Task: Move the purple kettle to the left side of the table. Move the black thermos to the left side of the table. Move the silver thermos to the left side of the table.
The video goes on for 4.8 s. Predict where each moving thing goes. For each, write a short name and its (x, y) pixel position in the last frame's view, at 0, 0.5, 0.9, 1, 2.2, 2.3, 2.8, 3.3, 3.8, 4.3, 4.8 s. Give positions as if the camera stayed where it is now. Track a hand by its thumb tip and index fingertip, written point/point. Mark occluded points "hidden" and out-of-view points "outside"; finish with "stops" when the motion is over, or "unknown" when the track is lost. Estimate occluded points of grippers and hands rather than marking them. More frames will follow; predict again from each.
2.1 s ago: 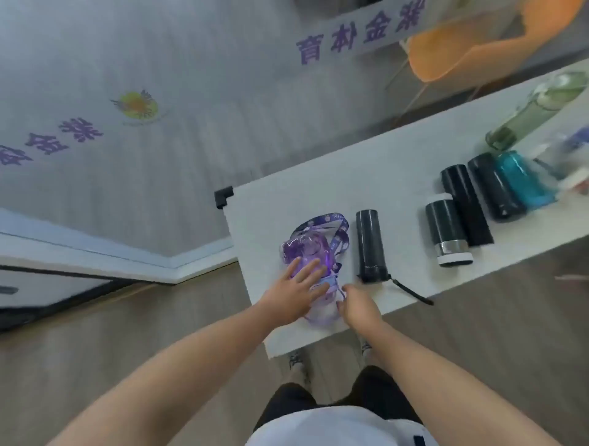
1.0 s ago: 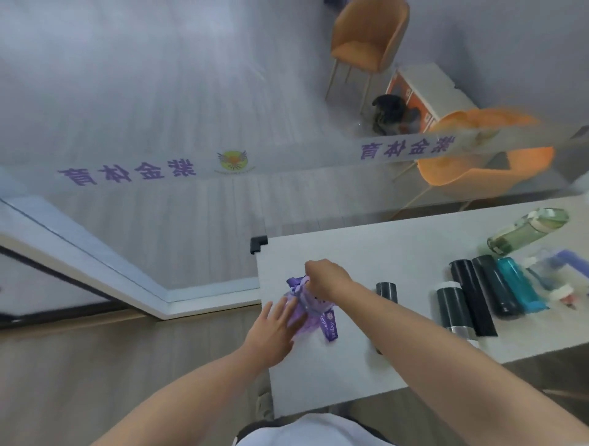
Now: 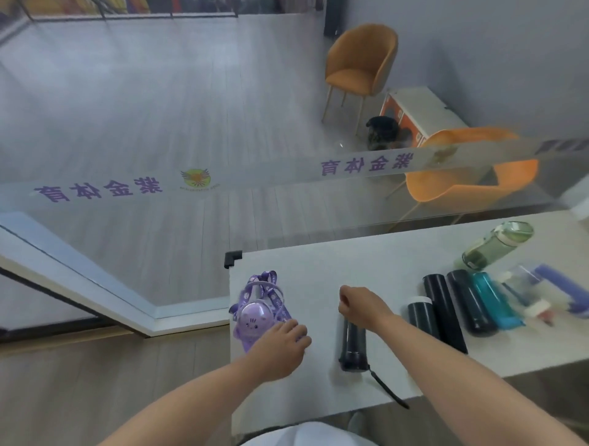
black thermos with wrist strap: (354, 338) (354, 338) (352, 326) (348, 324) (339, 301) (346, 305) (333, 305) stops
dark green thermos with silver band: (423, 317) (423, 317) (423, 317) (423, 317) (423, 317) (423, 317) (423, 317) (418, 332) (402, 313) (400, 297) (396, 304)
left hand: (298, 350)/(301, 346) (349, 371)/(341, 348) (357, 364)/(343, 346) (355, 356)/(340, 341) (344, 300)/(336, 281) (354, 300)/(353, 287) (417, 342)/(417, 328) (437, 363)/(420, 342) (417, 319)/(405, 300) (433, 307)/(432, 301) (461, 353)/(443, 333)
right hand: (346, 301)/(348, 307) (380, 349)/(378, 348) (364, 364)/(364, 330) (361, 355)/(359, 327) (372, 296)/(369, 300) (383, 297)/(379, 301) (445, 328)/(440, 325) (442, 368)/(436, 339) (424, 313)/(417, 303) (432, 300)/(426, 301) (469, 351)/(462, 320)

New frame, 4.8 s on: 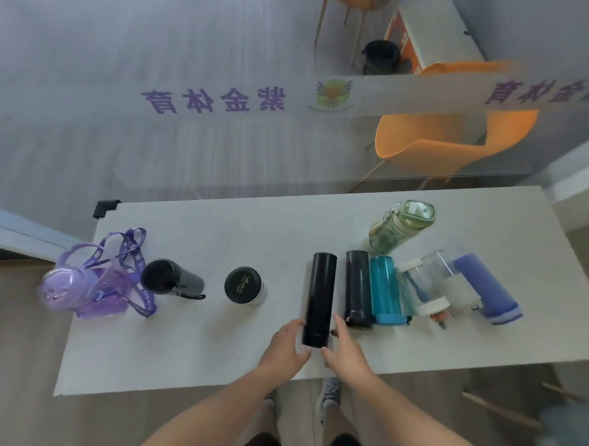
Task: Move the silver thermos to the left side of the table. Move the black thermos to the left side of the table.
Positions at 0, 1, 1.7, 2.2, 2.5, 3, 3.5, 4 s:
slim black cylindrical thermos: (319, 300) (313, 279) (305, 290) stops
dark grey flip-lid thermos: (359, 288) (359, 288) (359, 288) (358, 289) (356, 288) (366, 299) (362, 282) (363, 285)
left hand: (310, 348)/(305, 322) (312, 285)/(310, 273) (343, 319)/(342, 317) (349, 335)/(343, 313) (360, 328)/(348, 316) (376, 316)/(374, 306) (381, 310)/(371, 287) (387, 333)/(377, 314)
right hand: (319, 347)/(331, 310) (322, 279)/(318, 280) (359, 294)/(357, 305) (369, 336)/(365, 311) (364, 329)/(368, 301) (386, 304)/(381, 288) (414, 301)/(405, 292) (403, 337)/(399, 306)

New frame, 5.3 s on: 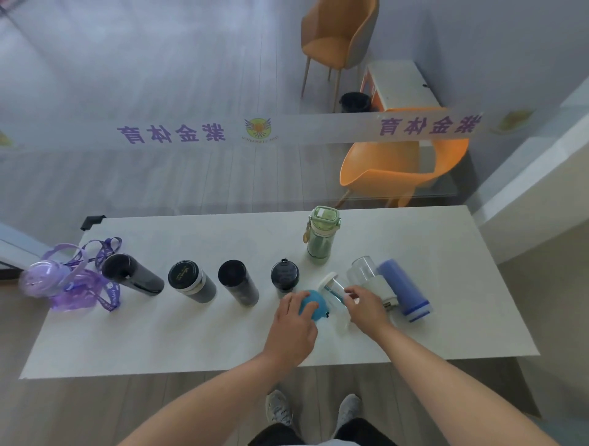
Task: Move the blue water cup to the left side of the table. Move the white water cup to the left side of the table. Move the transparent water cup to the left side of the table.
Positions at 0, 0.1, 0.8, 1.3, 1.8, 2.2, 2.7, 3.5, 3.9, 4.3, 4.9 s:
teal blue water bottle: (313, 305) (310, 303) (297, 311) stops
clear cup with white lid: (338, 291) (340, 294) (340, 296) (352, 316) (349, 308) stops
transparent cup with grey lid: (373, 280) (373, 280) (373, 280) (373, 280) (373, 280) (373, 280) (373, 280) (396, 270) (392, 269) (396, 272) (399, 270)
periwinkle blue bottle: (404, 290) (404, 290) (404, 290) (404, 290) (404, 290) (404, 290) (404, 290) (404, 290) (417, 281) (422, 273) (440, 262)
left hand: (311, 323)/(314, 307) (323, 329)/(330, 318) (351, 330)/(345, 323) (348, 336)/(352, 341) (339, 323)/(341, 320) (350, 350)/(345, 346) (408, 315)/(408, 303) (417, 285)/(389, 271) (408, 285)/(380, 269) (407, 283)/(391, 263) (412, 283)/(400, 259)
right hand: (346, 297)/(344, 293) (361, 302)/(357, 297) (362, 310)/(352, 294) (364, 315)/(360, 305) (356, 294)/(356, 295) (378, 294)/(379, 300) (414, 297)/(405, 295) (447, 283)/(435, 282) (428, 305)/(425, 278) (438, 296)/(430, 271) (443, 271)/(434, 243)

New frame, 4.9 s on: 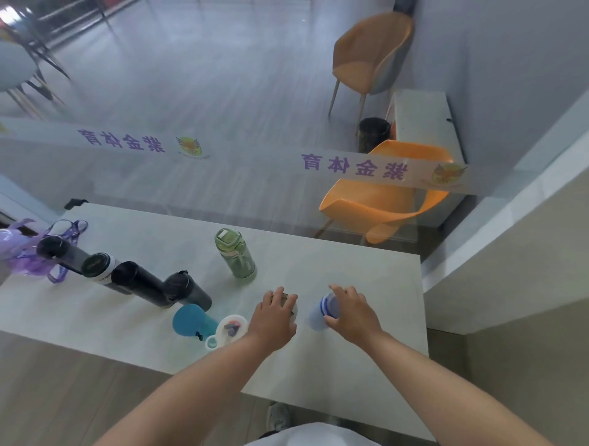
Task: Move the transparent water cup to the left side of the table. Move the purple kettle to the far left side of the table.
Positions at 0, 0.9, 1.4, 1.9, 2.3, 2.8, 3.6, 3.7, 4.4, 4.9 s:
purple kettle bottle with lanyard: (20, 252) (20, 252) (20, 252) (20, 252) (23, 250) (54, 258) (62, 236) (65, 227) (78, 203) (68, 201)
left hand: (294, 323)/(294, 295) (269, 302)/(272, 281) (93, 309)/(106, 294) outside outside outside/(1, 242) (5, 242)/(27, 222) (12, 234)/(33, 214) (45, 212)/(61, 190) (35, 216)/(46, 202)
right hand: (326, 318)/(331, 287) (286, 293)/(291, 270) (112, 283)/(124, 264) outside outside (21, 225)/(26, 232) (42, 200)/(45, 205) (44, 193)/(47, 197) (71, 180)/(74, 184) (59, 194)/(67, 198)

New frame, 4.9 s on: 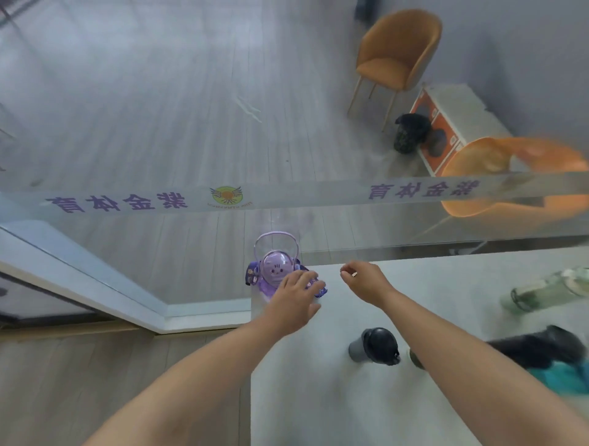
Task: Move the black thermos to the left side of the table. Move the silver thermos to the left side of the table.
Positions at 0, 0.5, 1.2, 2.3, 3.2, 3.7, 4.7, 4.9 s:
black thermos with wrist strap: (375, 347) (368, 346) (345, 278) (342, 269) stops
dark green thermos with silver band: (417, 358) (417, 358) (417, 358) (417, 358) (411, 295) (394, 267) stops
left hand: (317, 310)/(320, 287) (347, 354)/(352, 328) (305, 297)/(305, 272) (388, 307)/(396, 304) (415, 316)/(414, 291) (393, 285)/(399, 260) (537, 379)/(536, 340) (529, 362)/(528, 335)
right hand: (344, 272)/(343, 275) (370, 367)/(373, 325) (357, 284)/(342, 260) (429, 303)/(426, 280) (430, 307)/(421, 282) (408, 274)/(403, 254) (532, 325)/(513, 318) (535, 323)/(516, 324)

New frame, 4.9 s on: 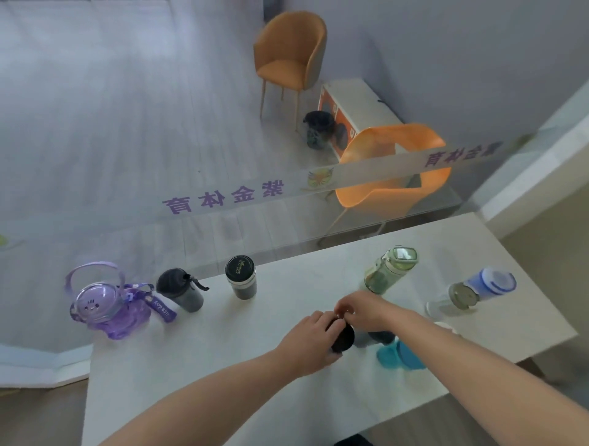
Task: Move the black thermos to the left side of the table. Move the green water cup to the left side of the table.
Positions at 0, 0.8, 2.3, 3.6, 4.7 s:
slim black cylindrical thermos: (339, 337) (292, 264) (294, 262) stops
dark grey flip-lid thermos: (375, 337) (375, 337) (375, 337) (383, 331) (351, 251)
green translucent water bottle: (391, 269) (391, 269) (391, 269) (376, 273) (367, 255)
left hand: (339, 354)/(340, 326) (299, 265)/(294, 243) (296, 262)/(297, 241) (379, 343)/(401, 322) (354, 257)/(353, 236)
right hand: (347, 312)/(336, 316) (305, 262)/(292, 248) (313, 260)/(298, 242) (396, 263)/(388, 244) (398, 245)/(383, 225)

